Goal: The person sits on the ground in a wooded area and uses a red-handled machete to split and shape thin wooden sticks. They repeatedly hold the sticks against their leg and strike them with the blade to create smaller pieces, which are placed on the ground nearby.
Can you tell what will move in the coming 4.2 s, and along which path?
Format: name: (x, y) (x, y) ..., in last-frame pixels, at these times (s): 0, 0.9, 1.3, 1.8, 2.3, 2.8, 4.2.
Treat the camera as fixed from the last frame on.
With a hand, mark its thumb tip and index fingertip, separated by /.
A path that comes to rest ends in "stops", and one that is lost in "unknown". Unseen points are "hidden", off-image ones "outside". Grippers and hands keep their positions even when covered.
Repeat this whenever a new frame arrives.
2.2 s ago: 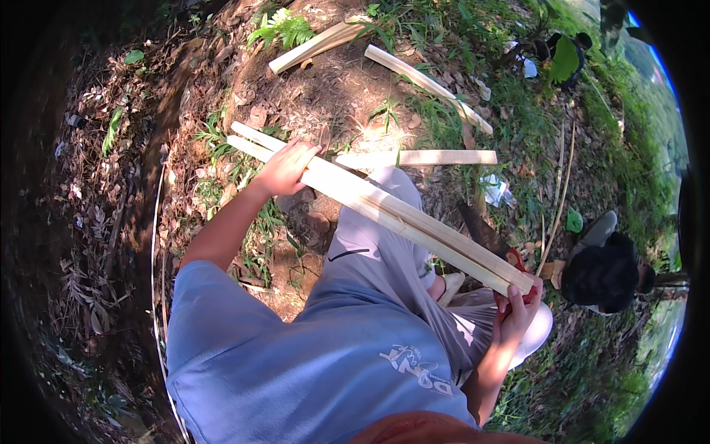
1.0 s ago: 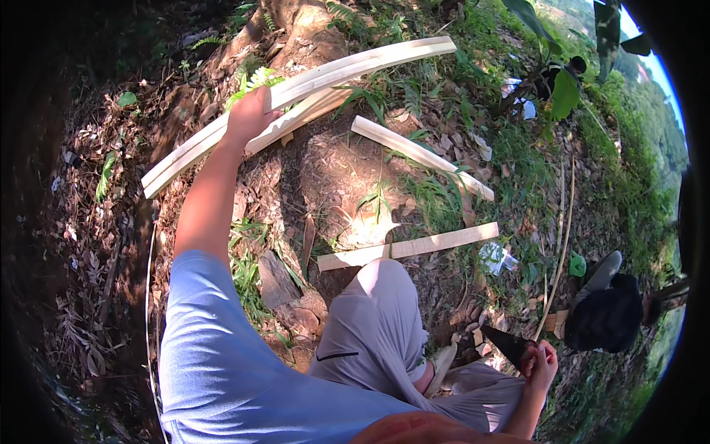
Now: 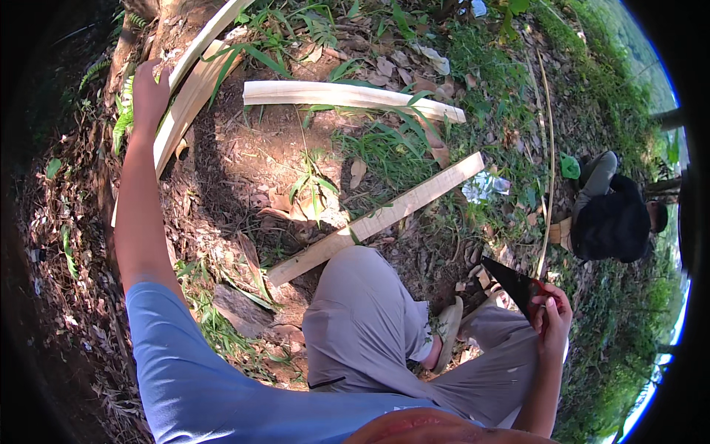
long pair of bamboo strips: (177, 75) (169, 93) stops
short stack of bamboo slats: (357, 97) (345, 151) (366, 199) (367, 205) (376, 204) (369, 195) (219, 137)
flat bamboo slat: (378, 220) (378, 220) (378, 220) (377, 218) (382, 216) (374, 206) (225, 145)
red-handled blade: (521, 291) (542, 308) (542, 315) (542, 318) (541, 318) (541, 317) (529, 315)
left hand: (165, 70)/(158, 63) (319, 173)/(305, 158) (338, 232)/(315, 218) (347, 226)/(327, 209) (358, 229)/(342, 205) (342, 212)/(340, 197) (208, 184)/(190, 174)
right hand: (552, 294)/(547, 285) (554, 312)/(554, 301) (555, 312)/(556, 303) (558, 314)/(557, 306) (557, 313)/(556, 305) (562, 311)/(560, 303) (547, 310)/(548, 303)

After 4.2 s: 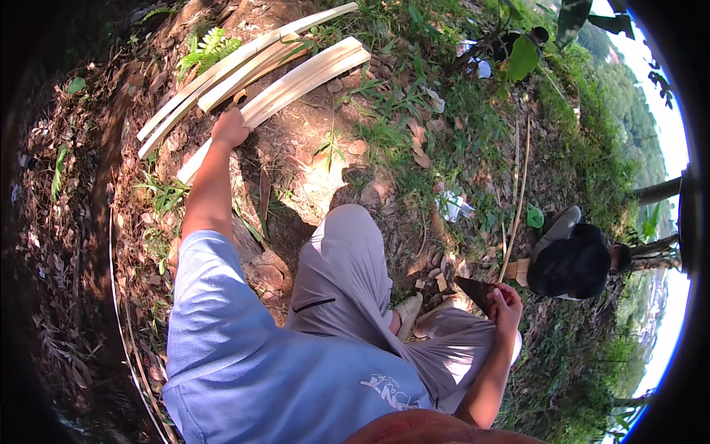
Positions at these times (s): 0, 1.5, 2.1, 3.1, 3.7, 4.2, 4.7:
red-handled blade: (481, 294) (484, 303) (488, 299) (472, 230) (518, 287) (480, 414) (508, 352)
left hand: (250, 130)/(238, 117) (248, 128)/(239, 121) (266, 154)/(256, 141) (207, 372)/(207, 374) (186, 229)/(187, 235) (396, 204)/(398, 183) (292, 227)/(304, 185)
right hand: (497, 290)/(498, 286) (505, 298)/(505, 296) (514, 291)/(511, 289) (477, 200)/(472, 210) (541, 313)/(548, 300) (490, 417)/(490, 414) (518, 349)/(513, 351)

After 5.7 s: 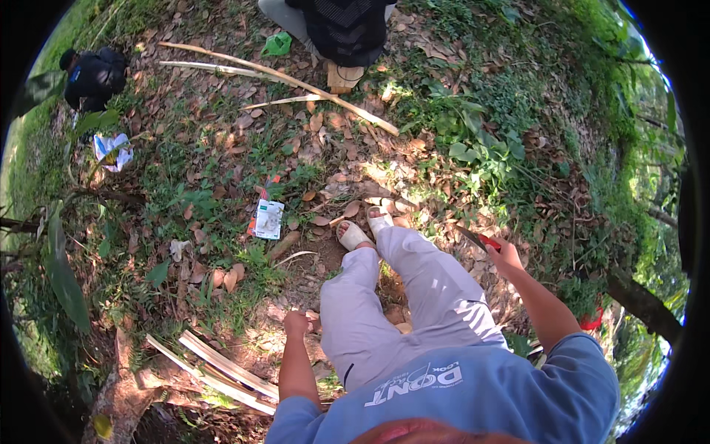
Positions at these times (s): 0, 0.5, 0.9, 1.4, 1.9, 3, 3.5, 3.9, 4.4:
red-handled blade: (479, 240) (472, 337) (343, 379) (315, 364) (411, 366) (436, 332) (459, 366) (492, 390) hidden
left hand: (303, 318)/(298, 313) (219, 224)/(210, 217) (293, 141)/(296, 125) (464, 231)/(465, 228) (476, 139)/(474, 130) (551, 270)/(548, 268) (572, 277)/(571, 266) (569, 300)/(568, 294) (564, 310)/(566, 303)
right hand: (485, 247)/(487, 238) (472, 337)/(470, 338) (358, 376)/(351, 377) (322, 372)/(316, 371) (420, 370)/(412, 373) (444, 334)/(434, 331) (464, 366)/(459, 365) (495, 390)/(488, 389) (485, 355)/(490, 354)

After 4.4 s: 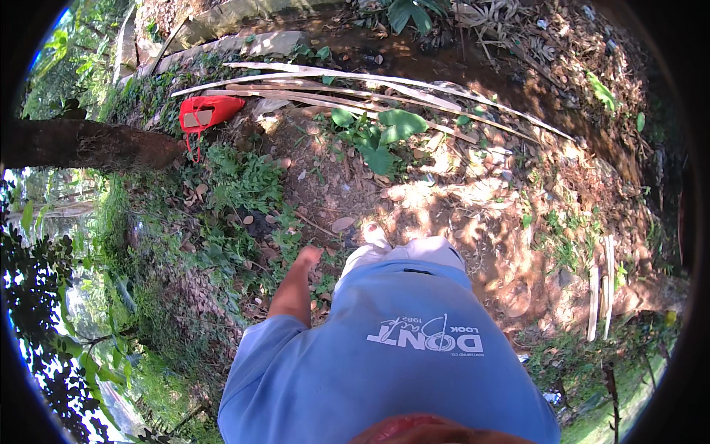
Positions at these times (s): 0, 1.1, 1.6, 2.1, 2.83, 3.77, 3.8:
red-handled blade: hidden hidden (502, 266) (496, 278) (503, 258) (499, 249) (499, 251)
left hand: (326, 247)/(324, 255) (288, 219)/(291, 226) (319, 227)/(318, 236) (357, 210)/(355, 210) (367, 207)/(364, 213) stops
right hand: (492, 319)/(492, 328) (490, 259)/(490, 268) (513, 255)/(511, 261) (507, 268)/(506, 273) (511, 252)/(507, 258) (500, 238)/(498, 244) (501, 240)/(499, 246)

